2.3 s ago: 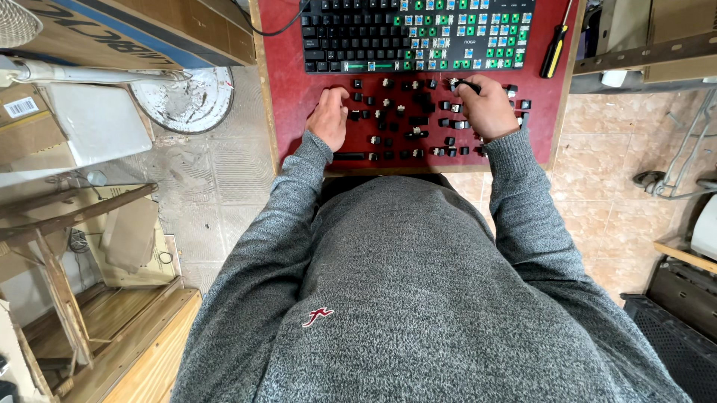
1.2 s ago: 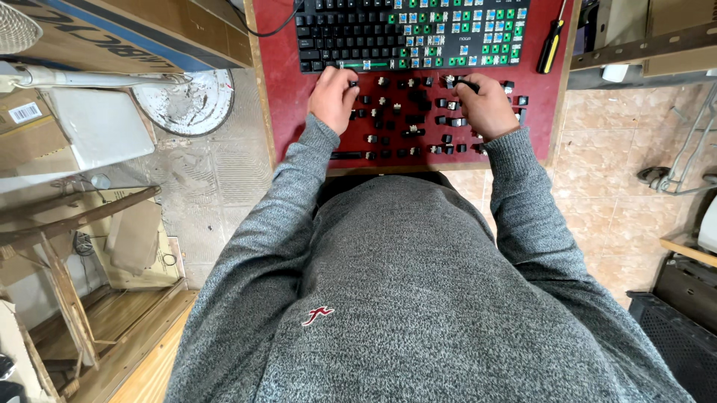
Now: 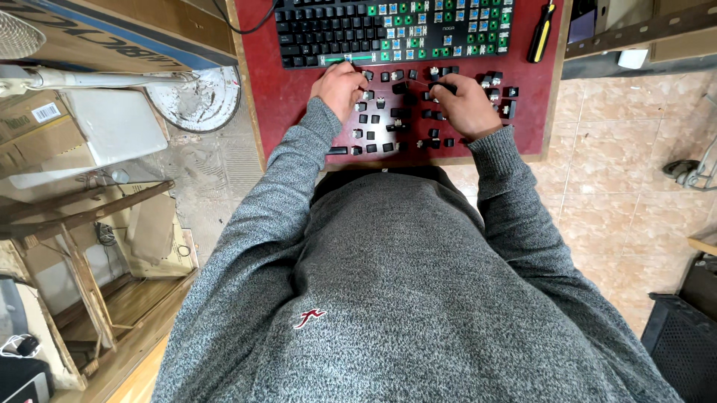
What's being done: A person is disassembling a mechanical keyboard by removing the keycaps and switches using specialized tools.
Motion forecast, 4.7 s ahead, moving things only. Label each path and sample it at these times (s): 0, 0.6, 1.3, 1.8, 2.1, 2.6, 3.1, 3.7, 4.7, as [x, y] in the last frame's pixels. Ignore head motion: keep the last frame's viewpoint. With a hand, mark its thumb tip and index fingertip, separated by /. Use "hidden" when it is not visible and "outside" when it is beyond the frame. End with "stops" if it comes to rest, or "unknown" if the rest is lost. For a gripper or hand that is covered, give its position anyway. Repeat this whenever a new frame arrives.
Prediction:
black-handled wire keycap puller: [441, 85] [423, 92] [421, 96] [422, 99] [419, 98] [417, 99] [413, 99] [423, 94] [524, 59]
left hand: [358, 88]/[365, 88] [369, 95]/[371, 93] [361, 109]/[359, 100] [339, 86]/[341, 83] [319, 93]/[324, 91] [327, 102]/[328, 101] stops
right hand: [435, 85]/[430, 98] [416, 92]/[413, 104] [414, 97]/[411, 110] [414, 100]/[414, 113] [412, 100]/[410, 113] [409, 103]/[407, 111] [406, 104]/[404, 112] [415, 99]/[412, 106] [519, 57]/[507, 69]

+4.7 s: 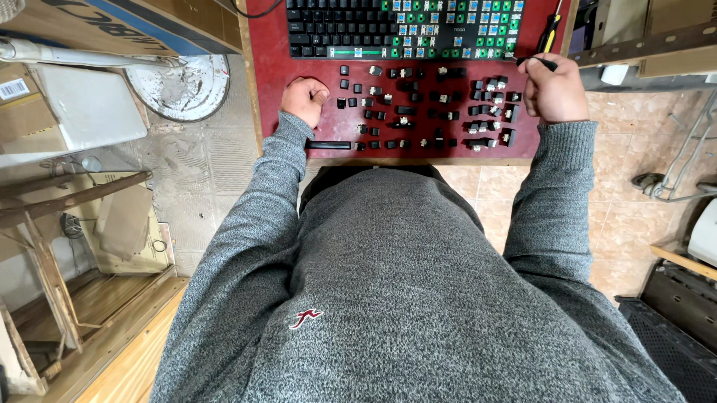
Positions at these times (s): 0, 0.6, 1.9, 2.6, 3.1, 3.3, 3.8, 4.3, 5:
black-handled wire keycap puller: [536, 62] [526, 60] [489, 61] [481, 61] [425, 42] [421, 36] [415, 35] [407, 32] [400, 32]
left hand: [325, 91]/[329, 95] [324, 91]/[327, 94] [325, 91]/[329, 94] [326, 91]/[330, 93] [327, 91]/[331, 93] [327, 91]/[330, 93] [330, 82]/[333, 83] [366, 38]/[381, 22] [374, 37]/[386, 31]
right hand: [531, 59]/[519, 71] [522, 61]/[511, 72] [484, 62]/[476, 76] [476, 61]/[467, 75] [420, 46]/[416, 61] [416, 41]/[411, 57] [408, 40]/[406, 54] [401, 33]/[397, 47] [397, 36]/[399, 49]

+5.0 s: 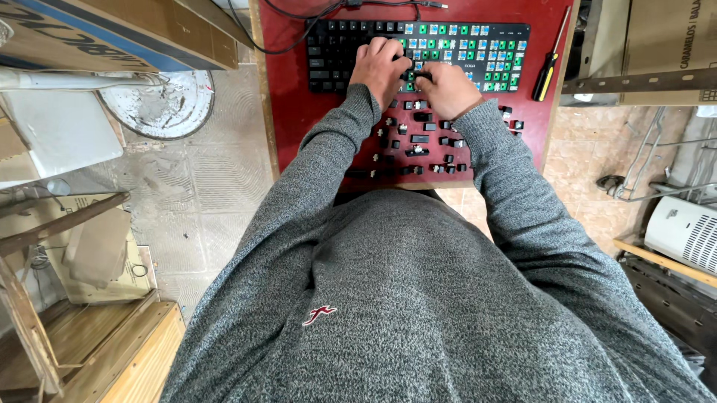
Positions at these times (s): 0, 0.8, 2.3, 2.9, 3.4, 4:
black-handled wire keycap puller: [421, 74] [424, 73] [437, 80] [437, 69] [437, 68] [460, 56]
black keycap with switch: hidden [406, 73] [398, 82] [396, 65] [394, 59] [388, 52]
left hand: [391, 74]/[403, 70] [400, 80]/[405, 70] [402, 89]/[407, 77] [400, 73]/[411, 69] [400, 67]/[411, 63] [396, 63]/[406, 65]
right hand: [418, 78]/[418, 90] [419, 73]/[427, 88] [431, 77]/[431, 99] [450, 58]/[437, 87] [451, 62]/[437, 85] [479, 44]/[461, 71]

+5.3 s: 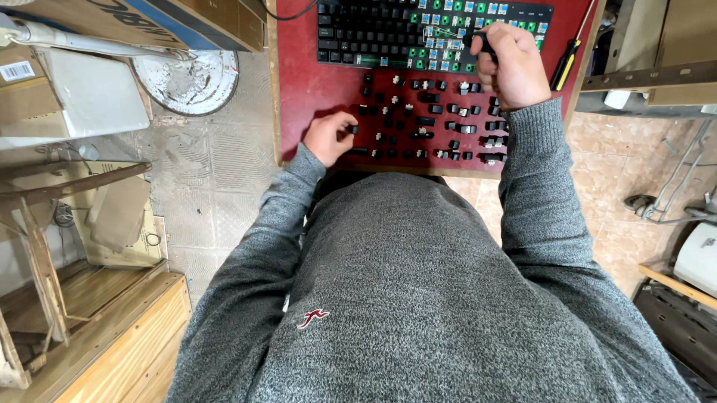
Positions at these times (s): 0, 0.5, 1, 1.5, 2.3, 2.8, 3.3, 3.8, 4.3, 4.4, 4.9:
black-handled wire keycap puller: [475, 35] [483, 39] [487, 38] [487, 37] [485, 39] [489, 38] [491, 40] [493, 42] [495, 41] [498, 38] [573, 28]
left hand: [351, 134]/[357, 124] [364, 141]/[368, 132] [362, 142]/[364, 132] [364, 143]/[366, 132] [367, 145]/[365, 135] [369, 144]/[365, 134] [370, 141]/[366, 135] [368, 135]/[364, 133] [360, 121]/[357, 125] [355, 112]/[352, 111] [324, 48]/[309, 33]
right hand: [491, 30]/[477, 53] [498, 29]/[484, 54] [502, 29]/[487, 53] [503, 30]/[488, 53] [501, 32]/[487, 55] [505, 30]/[490, 52] [508, 28]/[492, 53] [510, 28]/[492, 55] [512, 31]/[494, 56] [517, 28]/[498, 53] [565, 34]/[567, 28]

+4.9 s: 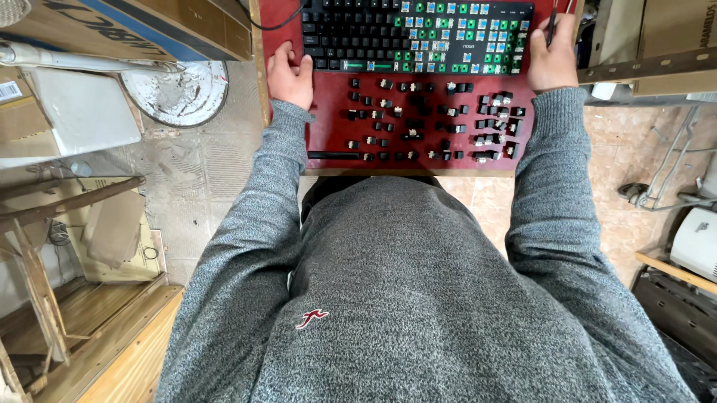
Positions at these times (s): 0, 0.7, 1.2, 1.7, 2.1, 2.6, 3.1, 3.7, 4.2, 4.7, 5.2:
black-handled wire keycap puller: [551, 27] [533, 24] [532, 23] [532, 20] [532, 23] [532, 25] [535, 28] [535, 37] [536, 39] [539, 40] [531, 38]
left hand: [307, 56]/[292, 42] [311, 50]/[304, 45] [308, 46]/[304, 45] [305, 45]/[300, 42] [305, 49]/[300, 43] [305, 61]/[298, 52] [320, 90]/[317, 79] [323, 97]/[319, 86] [322, 100]/[321, 89] [322, 97]/[321, 87] [327, 89]/[328, 82]
right hand: [544, 33]/[545, 27] [528, 32]/[527, 32] [528, 29]/[523, 30] [529, 25]/[524, 26] [528, 28]/[523, 28] [530, 33]/[523, 30] [531, 36]/[526, 32] [532, 45]/[527, 41] [532, 48]/[527, 44] [534, 42]/[528, 47] [528, 33]/[518, 46]

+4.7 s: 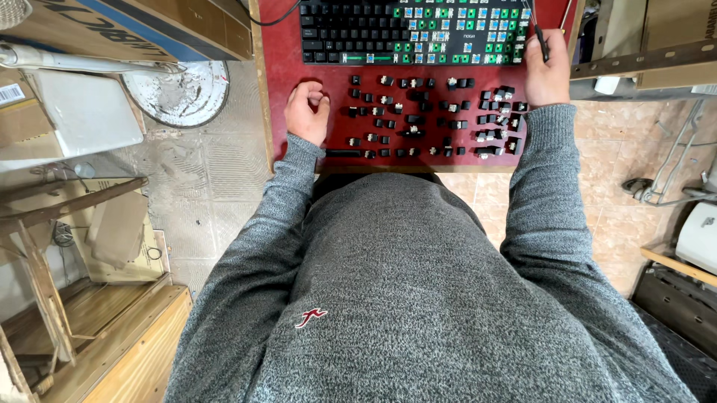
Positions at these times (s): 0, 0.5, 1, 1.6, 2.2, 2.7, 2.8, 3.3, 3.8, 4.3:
black-handled wire keycap puller: [540, 38] [532, 35] [492, 44] [487, 44] [502, 46] [489, 44] [485, 39] [476, 42] [475, 43] [475, 36]
left hand: [322, 99]/[320, 88] [326, 91]/[328, 84] [341, 65]/[346, 63] [368, 75]/[374, 68] [379, 80]/[388, 66] [374, 68]/[380, 58] [373, 65]/[380, 54] [373, 60]/[381, 49] [346, 72]/[356, 63] [338, 65]/[350, 58]
right hand: [535, 40]/[529, 44] [529, 31]/[519, 44] [491, 35]/[480, 60] [482, 39]/[477, 70] [495, 41]/[490, 70] [484, 33]/[479, 64] [482, 29]/[477, 59] [469, 32]/[464, 58] [472, 32]/[468, 59] [467, 26]/[465, 56]

